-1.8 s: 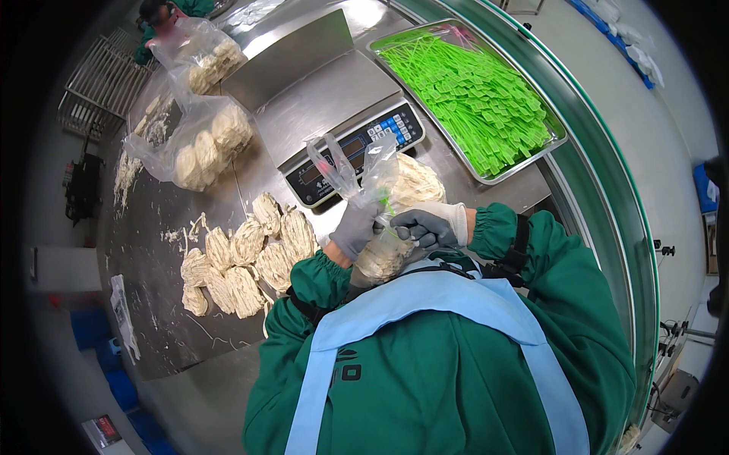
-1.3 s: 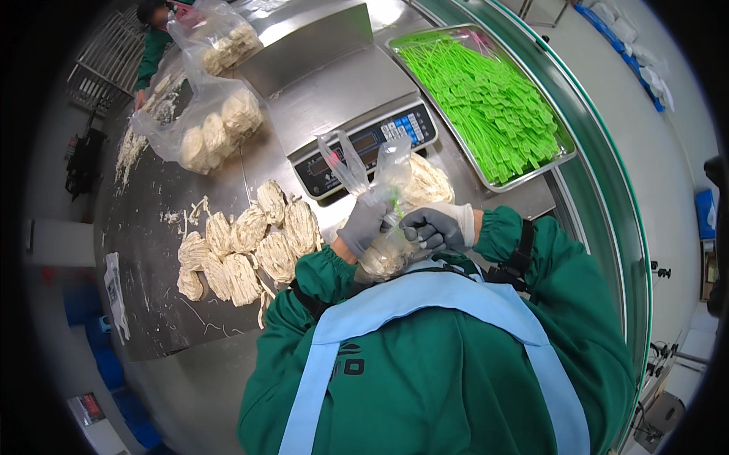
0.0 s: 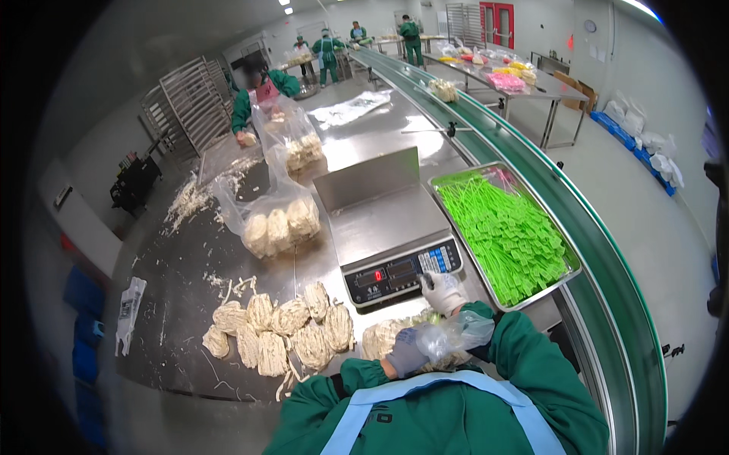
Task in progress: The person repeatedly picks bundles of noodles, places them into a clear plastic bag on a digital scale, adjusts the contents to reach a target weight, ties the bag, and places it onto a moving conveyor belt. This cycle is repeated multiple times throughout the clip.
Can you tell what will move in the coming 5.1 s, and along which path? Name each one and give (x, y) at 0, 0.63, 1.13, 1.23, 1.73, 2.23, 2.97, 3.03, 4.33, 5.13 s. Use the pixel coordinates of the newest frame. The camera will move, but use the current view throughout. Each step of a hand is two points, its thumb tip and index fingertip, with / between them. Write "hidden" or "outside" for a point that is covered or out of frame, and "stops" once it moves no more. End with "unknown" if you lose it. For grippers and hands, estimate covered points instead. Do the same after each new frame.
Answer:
clear plastic bag of noodles: (410, 341) (422, 304) (446, 315) (471, 321) (639, 281) (642, 313) (656, 342) (656, 348) (656, 369) (656, 369)
clear plastic bag of noodles: (278, 223) (278, 223) (278, 223) (278, 223) (278, 223) (278, 223) (278, 223) (278, 223) (282, 220) (282, 242)
green plastic zip tie: (426, 315) (450, 348) (457, 357) (464, 367) (617, 328) hidden hidden hidden hidden hidden
left hand: (440, 352)/(440, 340) (382, 324)/(379, 310) (373, 314)/(387, 312) (384, 326)/(386, 316) (517, 310)/(516, 312) (513, 322)/(511, 325) (467, 337)/(463, 339) (475, 337)/(472, 339) (229, 187)/(226, 196) (206, 75)/(220, 70)
right hand: (420, 279)/(425, 281) (460, 313)/(478, 291) (470, 339)/(463, 333) (480, 345)/(470, 333) (634, 324)/(627, 314) (642, 339)/(645, 352) (642, 331)/(652, 331) (644, 334)/(652, 334) (435, 322)/(440, 318) (430, 316)/(435, 314)

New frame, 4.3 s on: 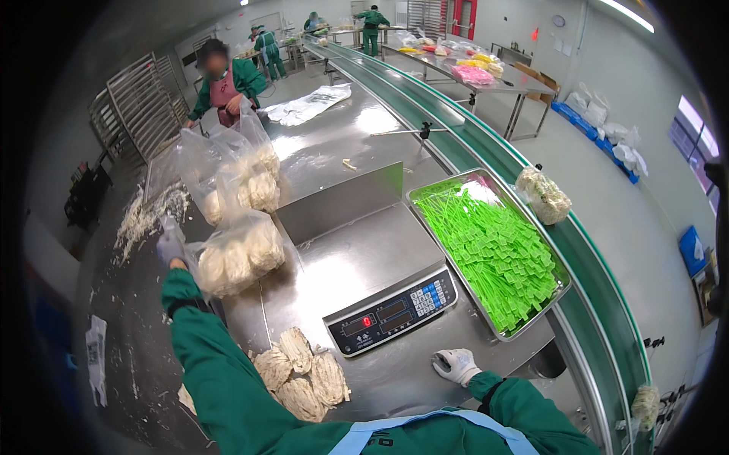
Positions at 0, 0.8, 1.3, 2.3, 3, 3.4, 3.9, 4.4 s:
clear plastic bag of noodles: (239, 255) (265, 351) (376, 240) (364, 257) (371, 289) (432, 385) (440, 406) (420, 410)
bundle of pale noodles: (328, 379) (328, 379) (328, 379) (328, 379) (328, 440) (344, 447) stops
left hand: (171, 222)/(169, 232) (92, 106)/(117, 90) (239, 188)/(234, 154) (300, 401)/(286, 389) (301, 417)/(276, 407) (441, 360)/(445, 323) (376, 441)/(398, 426) (458, 417)/(456, 411)
right hand: (434, 363)/(438, 358) (429, 357)/(433, 354) (430, 356)/(432, 351) (438, 375)/(438, 368) (469, 168)/(445, 149) (570, 272)/(556, 257) (573, 386)/(574, 369) (480, 413)/(461, 366)

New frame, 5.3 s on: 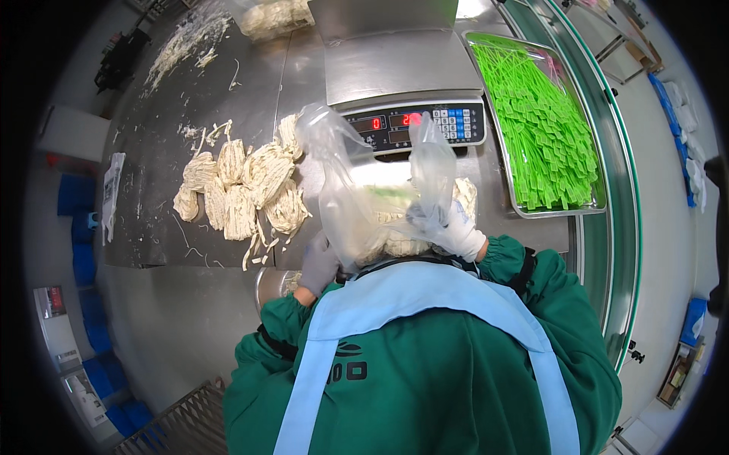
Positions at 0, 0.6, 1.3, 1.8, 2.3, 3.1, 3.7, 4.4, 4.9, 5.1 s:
clear plastic bag of noodles: (399, 218) (402, 212) (411, 202) (393, 198) (396, 199) (380, 205) (389, 197) (403, 187) (390, 184) (387, 189)
green plastic zip tie: hidden hidden hidden hidden hidden hidden (573, 145) (412, 185) (363, 174) (410, 184)
left hand: (350, 240)/(342, 245) (406, 227)/(407, 198) (411, 230)/(426, 182) (376, 227)/(371, 188) (382, 218)/(380, 180) (372, 227)/(378, 192) (402, 218)/(412, 188) (406, 185)/(409, 176) (396, 180)/(399, 178) (394, 184)/(397, 182)
right hand: (414, 225)/(412, 213) (415, 217)/(419, 196) (403, 242)/(396, 217) (366, 251)/(352, 222) (383, 256)/(366, 233) (531, 150)/(541, 142) (566, 151)/(570, 149) (424, 202)/(419, 181) (420, 182)/(421, 175) (416, 174)/(416, 178)

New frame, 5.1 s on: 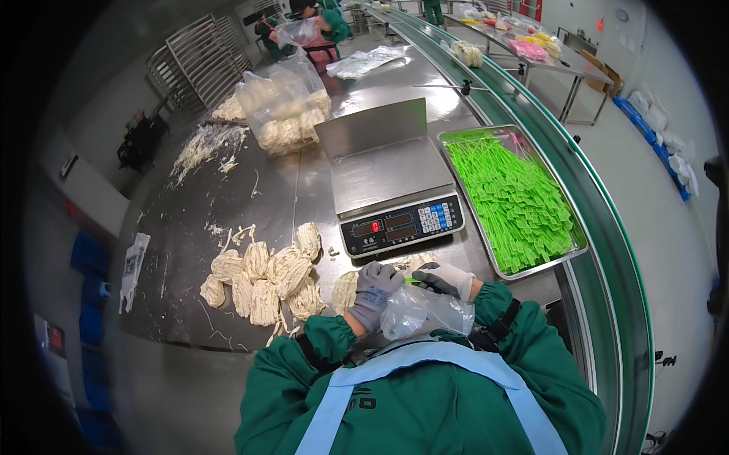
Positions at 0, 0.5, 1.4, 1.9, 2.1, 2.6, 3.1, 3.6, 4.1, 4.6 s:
clear plastic bag of noodles: (393, 292) (387, 298) (407, 276) (410, 275) (409, 275) (407, 274) (397, 275) (398, 282) (397, 295) (391, 295)
green plastic zip tie: (408, 281) (403, 278) (395, 271) (393, 273) (394, 274) (398, 279) (403, 277) (400, 277) (417, 272) (405, 275)
left hand: (395, 282)/(397, 280) (381, 278)/(378, 277) (389, 281)/(395, 280) (387, 287)/(391, 288) (391, 286)/(393, 292) (395, 289)/(396, 277) (405, 287)/(409, 280) (409, 295)/(412, 284) (424, 303)/(433, 294) (415, 309)/(417, 291)
right hand: (412, 272)/(413, 275) (422, 283)/(425, 272) (412, 273)/(410, 287) (409, 291)/(417, 302) (411, 292)/(418, 303) (402, 279)/(403, 290) (406, 288)/(408, 294) (419, 283)/(420, 289) (415, 251)/(419, 249) (404, 248)/(410, 245)

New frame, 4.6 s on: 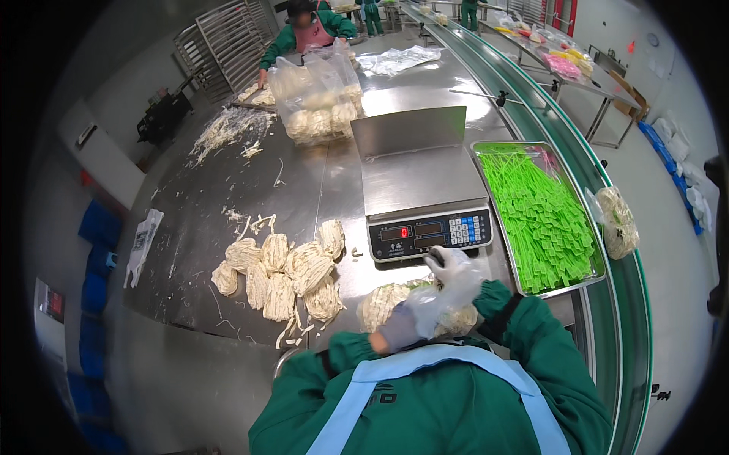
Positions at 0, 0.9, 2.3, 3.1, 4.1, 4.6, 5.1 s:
clear plastic bag of noodles: (416, 307) (423, 291) (628, 239) (546, 203) stops
clear plastic bag of noodles: (321, 110) (321, 110) (321, 110) (321, 110) (322, 119) (319, 140) (315, 179)
left hand: (433, 321)/(437, 303) (369, 294)/(374, 288) (436, 261)/(429, 256) (316, 172)/(309, 171) (309, 100)/(313, 93) unknown
right hand: (427, 258)/(434, 254) (477, 300)/(462, 304) (623, 268)/(630, 280) (447, 276)/(448, 272) (450, 278)/(454, 273) (448, 265)/(451, 261) (455, 269)/(455, 261)

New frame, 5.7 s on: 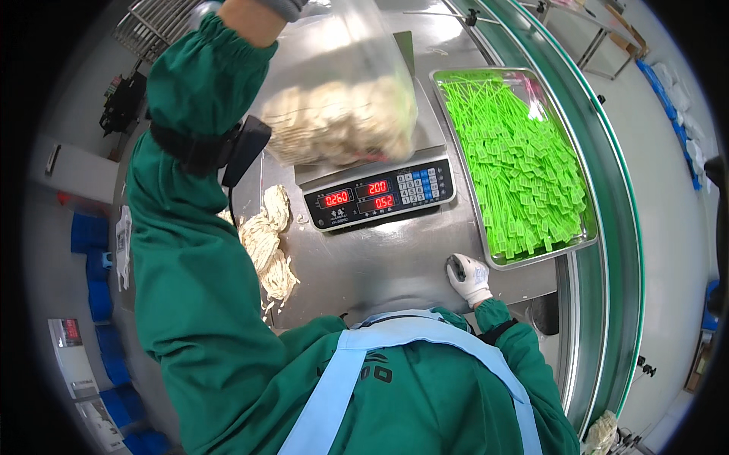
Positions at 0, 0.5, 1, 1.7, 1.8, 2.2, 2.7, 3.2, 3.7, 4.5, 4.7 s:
clear plastic bag of noodles: (339, 114) (346, 110) (352, 106) (354, 99) (354, 99) (354, 99) (354, 99) (354, 99) (354, 99) (354, 99) (347, 105)
bundle of pale noodles: (278, 276) (278, 276) (278, 276) (283, 269) (280, 269) (329, 281) (359, 301) (360, 304) (297, 272) (289, 271) (274, 280)
small clump of noodle strands: hidden hidden hidden hidden hidden hidden hidden (363, 275) (388, 252) hidden hidden
right hand: (449, 266)/(452, 257) (450, 265)/(453, 256) (450, 263)/(453, 254) (455, 258)/(458, 249) (451, 258)/(453, 249) (361, 255)/(365, 263) (354, 279)/(349, 267) (363, 278)/(355, 268) (398, 218)/(395, 217) (348, 20)/outside (418, 7)/outside

